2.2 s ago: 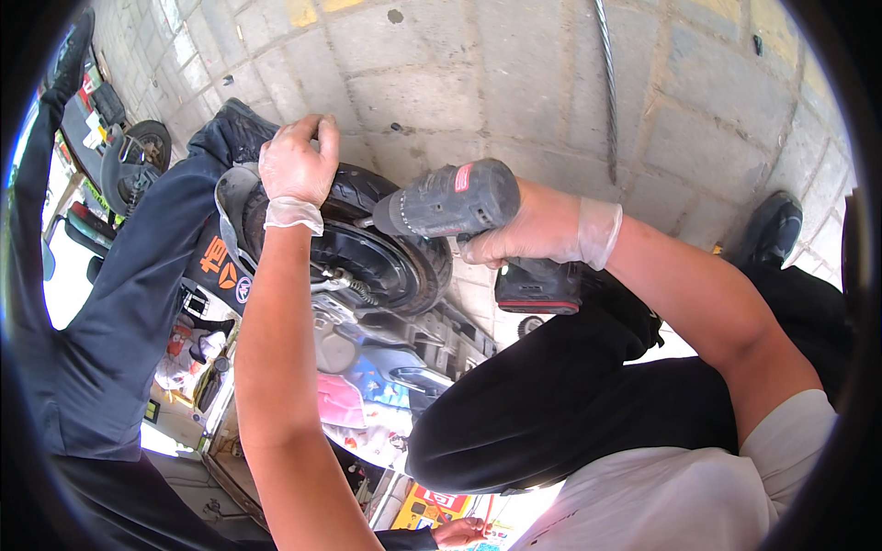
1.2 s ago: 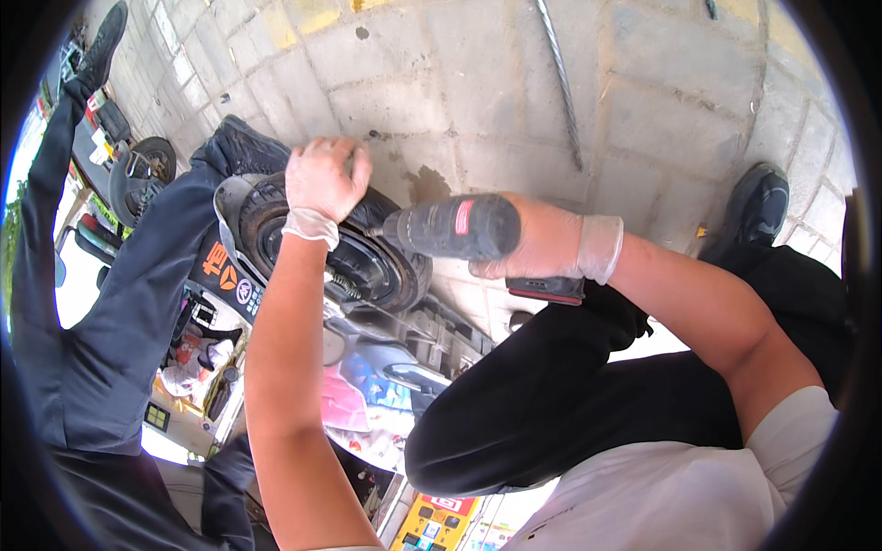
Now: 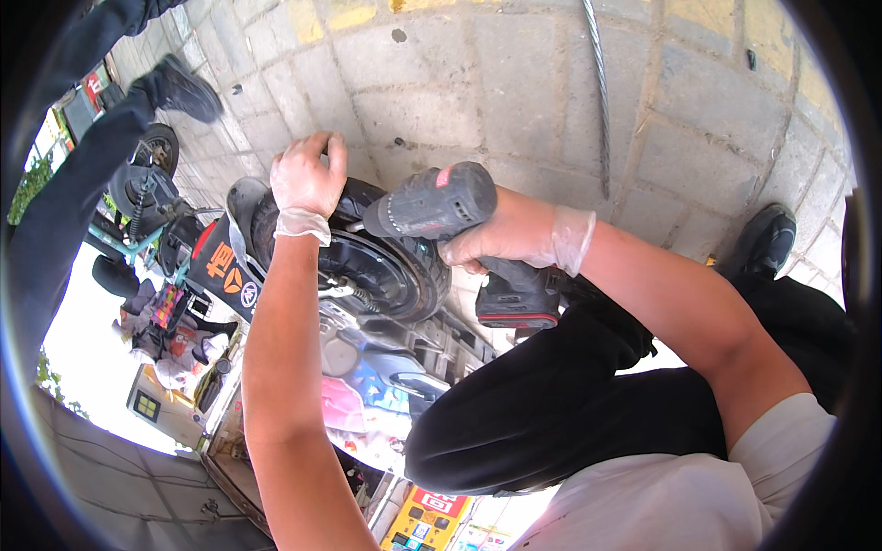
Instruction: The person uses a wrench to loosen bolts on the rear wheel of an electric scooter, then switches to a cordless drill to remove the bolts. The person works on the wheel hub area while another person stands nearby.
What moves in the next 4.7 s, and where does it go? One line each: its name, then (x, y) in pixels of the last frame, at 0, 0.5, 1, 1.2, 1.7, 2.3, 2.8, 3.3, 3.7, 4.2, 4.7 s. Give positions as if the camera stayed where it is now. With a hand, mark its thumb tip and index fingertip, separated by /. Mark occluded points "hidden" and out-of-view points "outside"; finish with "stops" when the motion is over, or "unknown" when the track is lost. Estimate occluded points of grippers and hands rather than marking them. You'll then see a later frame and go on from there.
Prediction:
gray cordless drill: (448, 209) (472, 221) (438, 207) (459, 211) (440, 205) (443, 200) (439, 196) (470, 218) (468, 218) (515, 243) (481, 224)
left hand: (336, 137)/(331, 141) (336, 137)/(332, 141) (334, 137)/(330, 140) (332, 137)/(328, 139) (331, 137)/(326, 138) (332, 135)/(328, 138) (331, 135)/(326, 139) (330, 135)/(324, 135) (323, 133)/(318, 132) (345, 148)/(337, 142) (354, 144)/(350, 144)
right hand: (451, 260)/(419, 206) (477, 269)/(445, 216) (442, 259)/(409, 207) (465, 264)/(430, 219) (444, 256)/(409, 206) (450, 251)/(415, 209) (448, 249)/(409, 204) (478, 264)/(443, 229) (471, 266)/(439, 233) (521, 293)/(494, 256) (478, 274)/(448, 221)

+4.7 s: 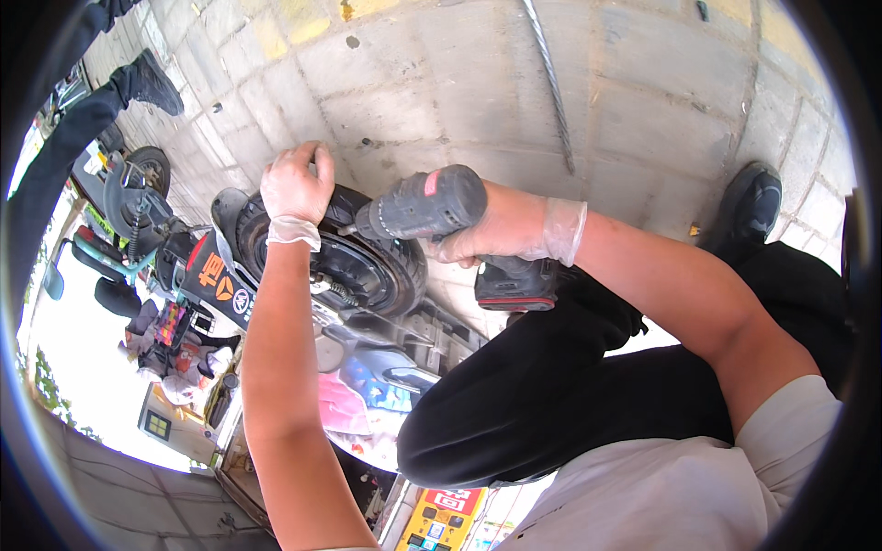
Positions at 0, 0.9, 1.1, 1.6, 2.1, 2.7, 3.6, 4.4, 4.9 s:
gray cordless drill: (438, 209) (428, 201) (408, 196) (427, 199) (402, 193) (378, 187) (392, 191) (532, 163) (427, 107)
black scooter rear wheel: (333, 255) (336, 258) (335, 258) (337, 256) (337, 256) (337, 256) (336, 256) (350, 235) (335, 223)
left hand: (321, 148)/(319, 148) (303, 145)/(300, 147) (304, 144)/(301, 146) (300, 143)/(298, 145) (299, 142)/(296, 144) (299, 142)/(296, 144) (300, 142)/(297, 146) (306, 135)/(297, 142) (331, 137)/(323, 135)
right hand: (438, 258)/(408, 210) (433, 246)/(396, 202) (415, 240)/(380, 192) (438, 247)/(399, 203) (411, 241)/(377, 191) (391, 233)/(358, 192) (401, 237)/(369, 200) (541, 211)/(521, 148) (459, 180)/(416, 73)

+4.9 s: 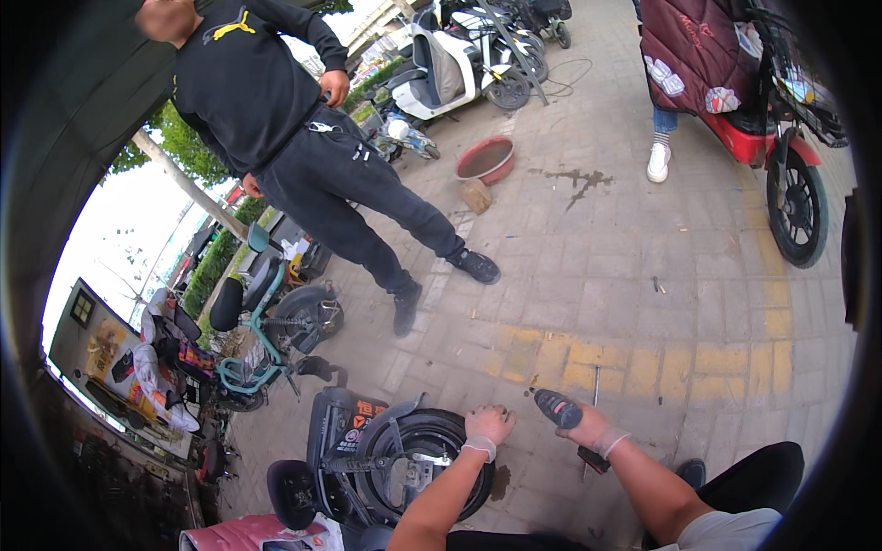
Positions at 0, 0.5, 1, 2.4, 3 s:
gray cordless drill: (560, 410) (555, 405) (555, 388) (566, 388) (532, 444)
left hand: (510, 413)/(500, 413) (507, 437)/(496, 437) outside (442, 485)/(451, 489) (416, 539)/(423, 538)
right hand: (557, 433)/(560, 403) (549, 427)/(557, 402) (547, 410)/(548, 399) (556, 407)/(563, 384) (524, 462)/(521, 448)

